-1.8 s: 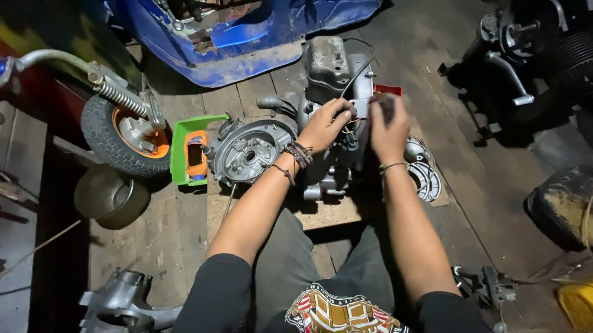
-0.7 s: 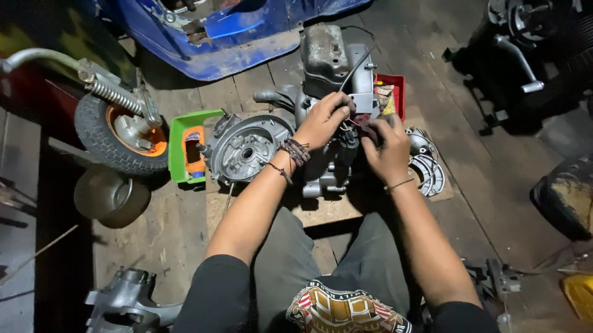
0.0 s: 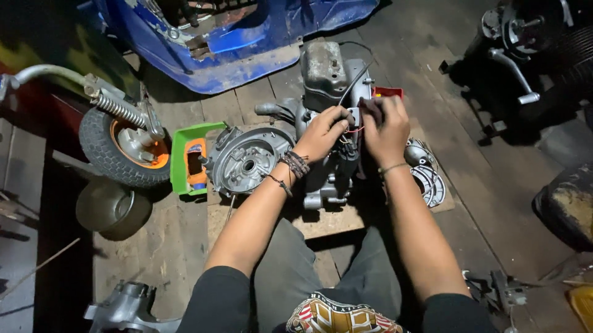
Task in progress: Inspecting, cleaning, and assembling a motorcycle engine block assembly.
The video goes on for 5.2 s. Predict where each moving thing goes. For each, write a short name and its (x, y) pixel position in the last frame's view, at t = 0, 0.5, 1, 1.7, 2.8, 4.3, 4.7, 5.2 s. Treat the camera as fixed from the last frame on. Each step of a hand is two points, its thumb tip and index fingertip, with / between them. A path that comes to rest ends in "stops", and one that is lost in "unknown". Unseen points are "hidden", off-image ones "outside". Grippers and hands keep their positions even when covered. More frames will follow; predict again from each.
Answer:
right hand: (366, 117)/(371, 105) (363, 109)/(370, 102) (365, 103)/(373, 102) (367, 113)/(377, 110) (362, 100)/(374, 99) (349, 108)/(374, 105) (357, 107)/(376, 107) (364, 105)/(378, 107)

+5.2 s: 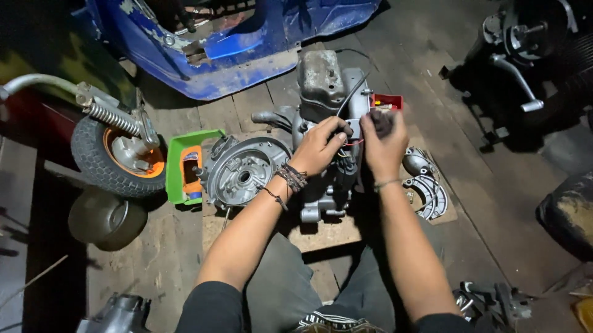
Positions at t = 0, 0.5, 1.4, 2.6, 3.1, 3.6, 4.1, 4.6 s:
dark maroon rag: (381, 122) (376, 120) (378, 137) (376, 130) (385, 142) (381, 109) (387, 109) (376, 153)
right hand: (361, 117)/(376, 119) (361, 115)/(376, 114) (359, 133)/(380, 119) (355, 124)/(374, 114) (386, 119)/(394, 117) (365, 107)/(375, 99) (360, 107)/(380, 98) (356, 160)/(384, 136)

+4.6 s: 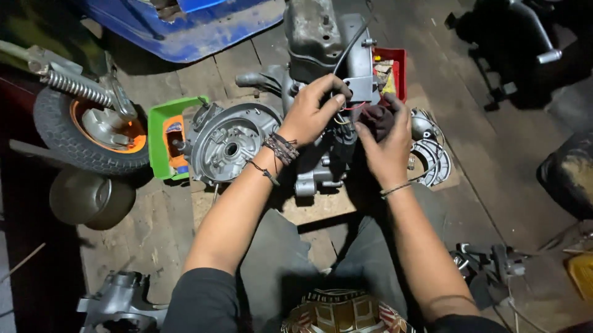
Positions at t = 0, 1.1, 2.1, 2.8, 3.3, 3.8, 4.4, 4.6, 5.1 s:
dark maroon rag: (374, 118) (375, 127) (395, 155) (414, 137) (397, 157) (385, 156) stops
left hand: (342, 97)/(347, 95) (334, 93)/(342, 89) (323, 77)/(324, 56) (317, 79)/(316, 60) (386, 131)/(394, 108) (331, 92)/(331, 73) (348, 110)/(343, 100) stops
right hand: (355, 127)/(386, 97) (370, 137)/(361, 116) (412, 132)/(406, 113) (477, 88)/(483, 65) (387, 116)/(384, 121) (408, 140)/(405, 134) (377, 117)/(383, 108) (375, 107)/(383, 98) (406, 136)/(414, 140)

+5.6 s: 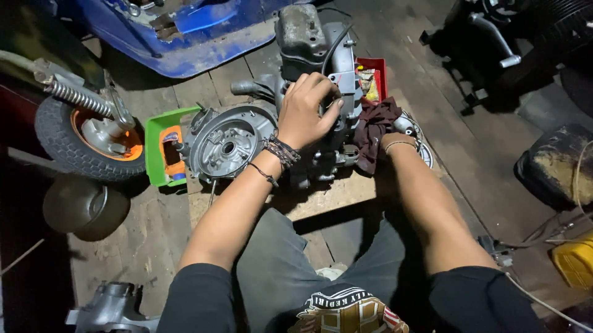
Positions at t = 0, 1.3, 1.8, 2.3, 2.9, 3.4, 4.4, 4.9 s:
yellow sealant tube: hidden (374, 97) (376, 80) (374, 81) (377, 85) (371, 86) (380, 83) (408, 73)
white tube cap: hidden (360, 102) (353, 90) (348, 91) (348, 95) (349, 99) (337, 95) (354, 115)
left hand: (342, 101)/(336, 97) (357, 112)/(357, 89) (354, 100)/(349, 80) (350, 99)/(340, 80) (354, 104)/(346, 78) (360, 105)/(342, 95) (342, 93)/(334, 94) (355, 118)/(345, 107)
right hand: (386, 138)/(390, 140) (389, 92)/(382, 82) (365, 84)/(366, 88) (358, 88)/(364, 88) (360, 92)/(368, 84) (366, 87)/(368, 91) (380, 89)/(372, 81) (413, 76)/(403, 78)

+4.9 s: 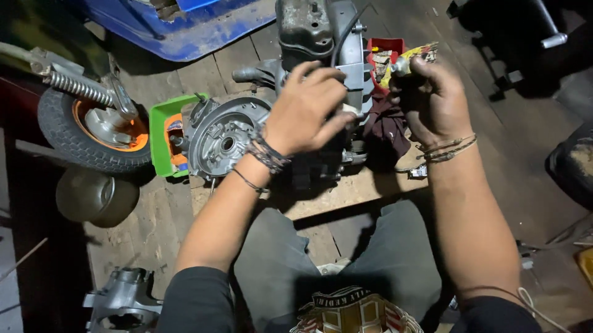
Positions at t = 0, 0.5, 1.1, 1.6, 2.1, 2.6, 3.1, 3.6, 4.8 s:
yellow sealant tube: (415, 59) (416, 64) (400, 80) (374, 86) (363, 98) (365, 98) (379, 91) (383, 86) (404, 63)
white tube cap: (350, 110) (348, 114) (328, 107) (323, 114) (323, 111) (321, 115) (324, 111) (325, 112) (333, 79)
left hand: (351, 114)/(340, 101) (353, 115)/(339, 108) (332, 110)/(329, 96) (326, 119)/(323, 105) (327, 116)/(326, 102) (330, 116)/(319, 113) (327, 117)/(324, 104) (328, 115)/(321, 108) (339, 86)/(334, 72)
right hand: (421, 63)/(409, 66) (417, 70)/(411, 60) (390, 88)/(396, 79) (376, 99)/(373, 83) (368, 107)/(365, 92) (367, 107)/(363, 92) (380, 98)/(381, 86) (384, 96)/(384, 81) (409, 72)/(404, 55)

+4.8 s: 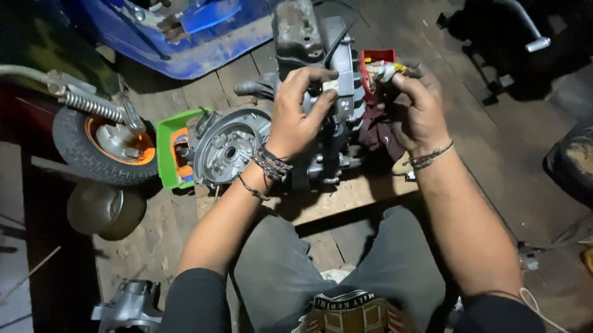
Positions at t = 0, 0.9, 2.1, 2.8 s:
yellow sealant tube: (395, 71) (377, 86) (372, 91) (374, 91)
white tube cap: (330, 87) (355, 90) stops
left hand: (335, 94)/(330, 81) (351, 104)/(355, 76) (354, 97)/(350, 84) (351, 97)/(344, 80)
right hand: (400, 80)/(395, 64) (372, 96)/(373, 79) (367, 95)/(370, 80) (366, 91)/(370, 77)

